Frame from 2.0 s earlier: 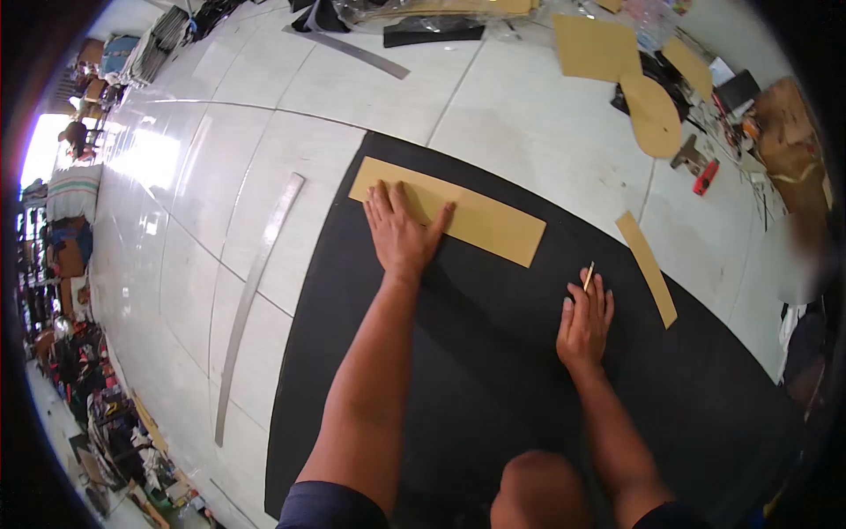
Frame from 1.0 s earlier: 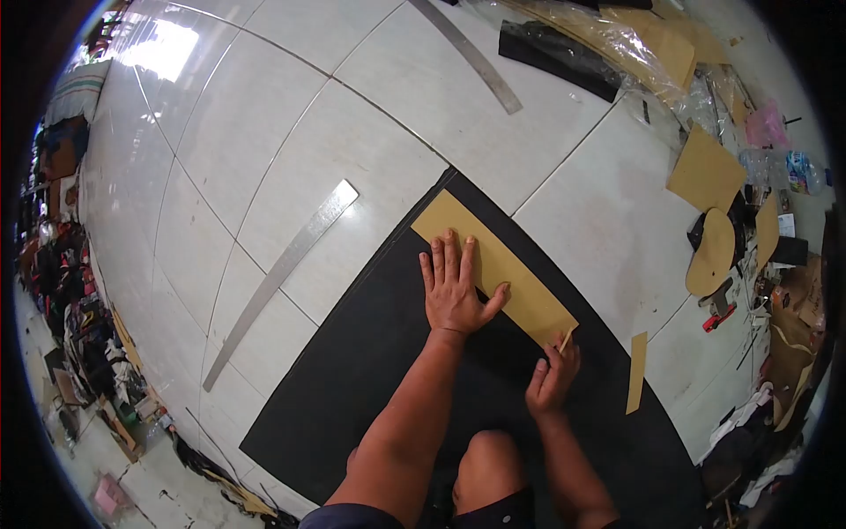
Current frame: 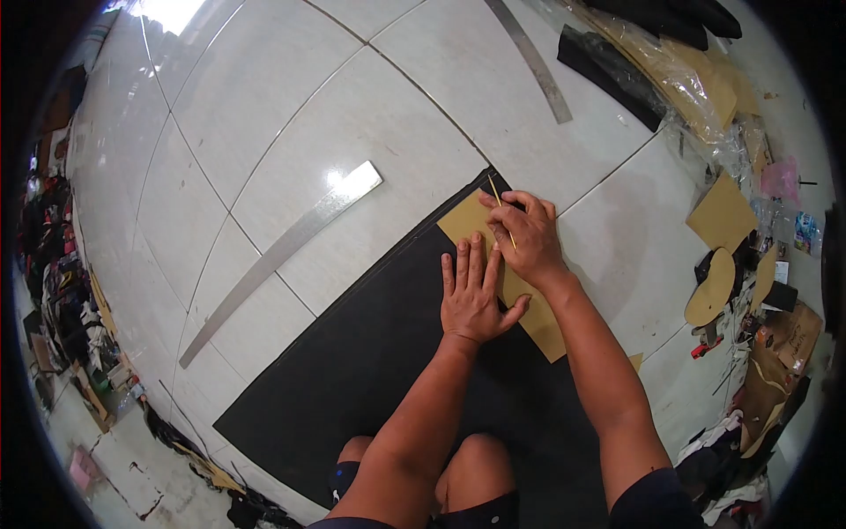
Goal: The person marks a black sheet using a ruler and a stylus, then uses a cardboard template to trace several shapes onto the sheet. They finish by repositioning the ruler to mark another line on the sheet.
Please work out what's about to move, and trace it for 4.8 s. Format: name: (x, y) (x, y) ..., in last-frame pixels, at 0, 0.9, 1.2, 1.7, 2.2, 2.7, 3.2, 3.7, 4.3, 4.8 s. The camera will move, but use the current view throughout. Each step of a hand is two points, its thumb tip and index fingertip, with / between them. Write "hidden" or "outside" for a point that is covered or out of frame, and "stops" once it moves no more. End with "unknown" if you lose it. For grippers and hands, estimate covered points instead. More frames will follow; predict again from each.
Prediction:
wide rectangular cardboard template: (508, 275) (518, 285) (519, 285) (521, 286) (519, 276) (520, 280) (520, 285) (527, 306) (533, 327) (569, 409)
thin marking stylus: (502, 212) (588, 378) (580, 366) (573, 369) (583, 367) (584, 367) (584, 367) (583, 366) (560, 369) hidden
right hand: (493, 226)/(495, 220) (585, 376)/(587, 365) (577, 362)/(577, 352) (565, 365)/(571, 352) (579, 363)/(580, 349) (582, 368)/(582, 354) (582, 365)/(581, 351) (582, 365)/(579, 354) (537, 387)/(551, 371) (564, 434)/(569, 424)

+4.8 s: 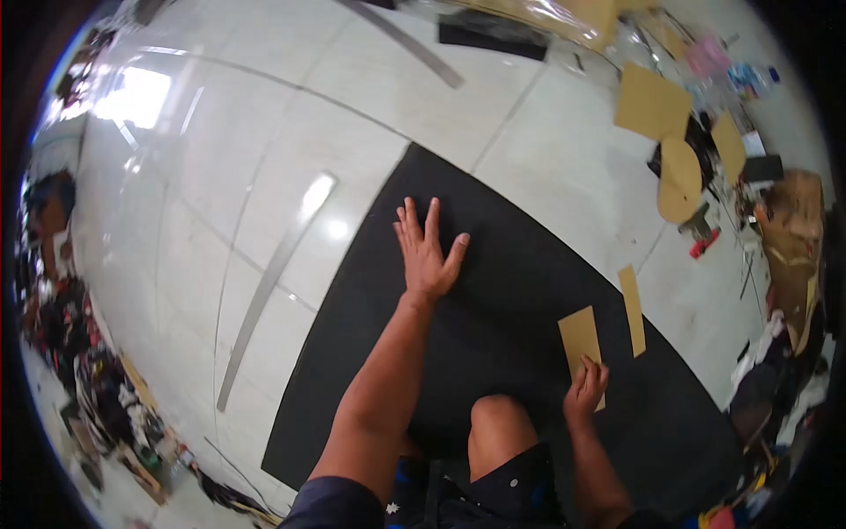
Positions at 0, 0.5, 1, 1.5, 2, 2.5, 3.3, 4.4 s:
wide rectangular cardboard template: (580, 346) (582, 384) stops
long steel ruler: (267, 284) (267, 284) (256, 330) (309, 393) (357, 434) (386, 477) (385, 474) (374, 460)
left hand: (454, 236)/(423, 204) (346, 357)/(319, 359) (345, 353)/(318, 358) (346, 359)/(322, 356) (365, 482)/(356, 474) (387, 506)/(369, 503) (352, 498)/(339, 504) unknown
right hand: (580, 371)/(582, 360) (325, 260)/(308, 238) (326, 260)/(309, 243) (433, 409)/(437, 389) (487, 444)/(491, 432) (468, 454)/(457, 448) (456, 466)/(463, 451) (438, 441)/(439, 429)

